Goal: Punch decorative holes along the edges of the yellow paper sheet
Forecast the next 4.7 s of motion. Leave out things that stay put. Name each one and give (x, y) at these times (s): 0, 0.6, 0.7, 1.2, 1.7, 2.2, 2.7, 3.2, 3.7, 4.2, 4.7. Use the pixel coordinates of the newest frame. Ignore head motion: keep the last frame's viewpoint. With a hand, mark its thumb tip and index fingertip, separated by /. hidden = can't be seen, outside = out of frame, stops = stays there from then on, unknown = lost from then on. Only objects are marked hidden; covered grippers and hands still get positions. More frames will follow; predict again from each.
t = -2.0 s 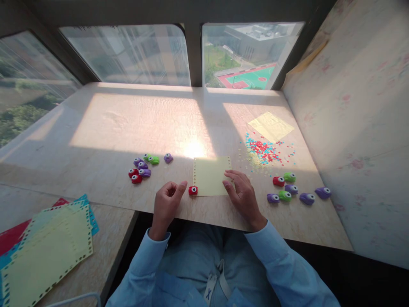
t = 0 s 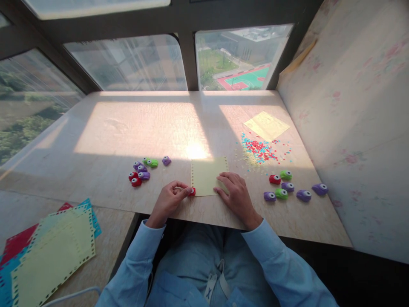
red craft punch: (192, 192) (190, 192) (191, 192) (191, 191) (191, 191) (191, 191) (192, 191) (192, 191) (187, 193) (181, 191) (202, 192)
left hand: (193, 188)/(188, 189) (195, 192)/(190, 190) (195, 191)/(190, 190) (195, 191)/(190, 190) (195, 191)/(189, 189) (192, 182)/(182, 194) (197, 184)/(186, 194) (195, 185)/(186, 193) (192, 183)/(181, 191) (186, 195)/(184, 187) (212, 195)/(205, 190)

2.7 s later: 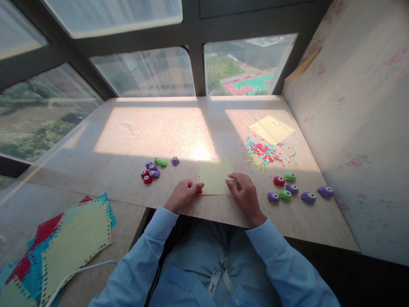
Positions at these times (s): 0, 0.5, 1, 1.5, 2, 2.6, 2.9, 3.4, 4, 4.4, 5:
red craft punch: (199, 189) (199, 189) (194, 191) (189, 189) (208, 190) (246, 184) (245, 183) (243, 184) (240, 184) (237, 182) (237, 187)
left hand: (204, 183)/(193, 192) (202, 184)/(193, 191) (199, 181)/(188, 190) (193, 193)/(191, 186) (217, 193)/(211, 189) (228, 193)/(229, 182) (227, 193)/(225, 180) (226, 192)/(225, 183) (225, 193)/(223, 185) stops
right hand: (229, 180)/(228, 177) (229, 182)/(226, 179) (230, 184)/(225, 178) (231, 184)/(226, 179) (227, 195)/(224, 188) (243, 186)/(244, 174) (249, 186)/(239, 181) (249, 186)/(236, 183) (246, 186)/(234, 181) (239, 185)/(234, 179) (238, 190)/(236, 182)

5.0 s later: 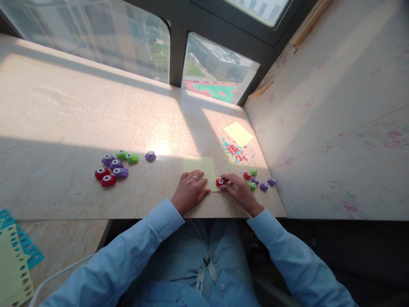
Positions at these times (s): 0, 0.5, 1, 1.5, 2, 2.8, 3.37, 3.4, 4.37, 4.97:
red craft punch: (220, 182) (220, 182) (219, 182) (218, 182) (218, 182) (219, 181) (221, 181) (221, 181) hidden (240, 176)
left hand: (209, 190)/(207, 184) (209, 190)/(207, 184) (210, 190)/(207, 185) (209, 190)/(208, 184) (209, 190)/(208, 185) (209, 190)/(207, 184) (209, 190)/(206, 185) (209, 190)/(206, 185) (208, 186)/(208, 181) (178, 185)/(189, 179)

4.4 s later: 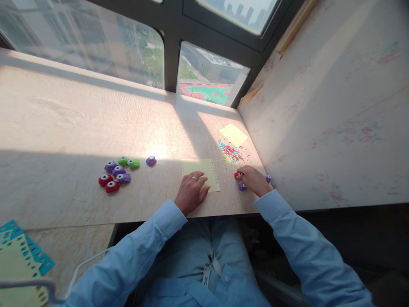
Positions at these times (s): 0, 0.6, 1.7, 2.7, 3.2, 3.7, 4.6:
left hand: (208, 186)/(208, 181) (179, 187)/(189, 180) (190, 184)/(193, 185) (195, 187)/(196, 189) (195, 187)/(196, 190) stops

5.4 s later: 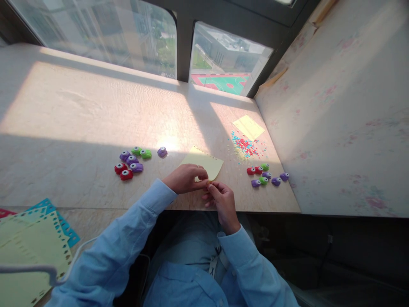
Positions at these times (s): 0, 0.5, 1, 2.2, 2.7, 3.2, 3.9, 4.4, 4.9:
yellow paper sheet with punched edges: (201, 166) (205, 174) (206, 173) (204, 175) (204, 175) (204, 175) (206, 173) (207, 175) (212, 170)
purple craft punch: (136, 167) (136, 167) (136, 167) (133, 169) (135, 171) (158, 177) (186, 184) stops
left hand: (206, 181)/(204, 184) (194, 189)/(198, 195) (185, 176)/(190, 178) (132, 175)/(139, 167) (140, 168)/(137, 171) (185, 179)/(177, 181) (188, 190)/(190, 185) (189, 189)/(190, 184) (184, 189)/(191, 183)
right hand: (208, 184)/(208, 186) (249, 159)/(249, 160) (238, 170)/(238, 171) (221, 188)/(218, 182) (222, 187)/(219, 183) (223, 186)/(219, 182) (221, 185)/(225, 172) (231, 177)/(232, 174) (224, 173)/(224, 172)

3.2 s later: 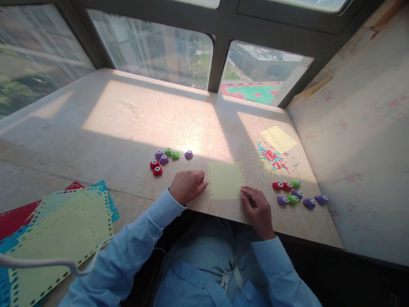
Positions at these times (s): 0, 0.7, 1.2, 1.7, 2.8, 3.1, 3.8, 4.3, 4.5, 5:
yellow paper sheet with punched edges: (226, 181) (227, 180) (229, 181) (235, 178) (235, 177) (235, 177) (231, 177) stops
purple craft punch: (184, 176) (207, 187) (207, 187) (206, 187) (208, 185) (209, 186) (210, 184) (211, 180) (212, 184) (212, 186)
left hand: (207, 182)/(199, 182) (208, 194)/(211, 188) (209, 192)/(211, 187) (205, 192)/(212, 187) (202, 186)/(213, 182) (205, 186)/(213, 183) (209, 188)/(213, 181) (210, 182)/(213, 178) (211, 187)/(214, 182) (210, 190)/(212, 185)
right hand: (245, 195)/(240, 191) (242, 195)/(248, 181) (254, 187)/(255, 185) (247, 182)/(247, 181) (248, 185)/(247, 184) (248, 185)/(247, 183) (240, 183)/(244, 174) (231, 187)/(231, 179) stops

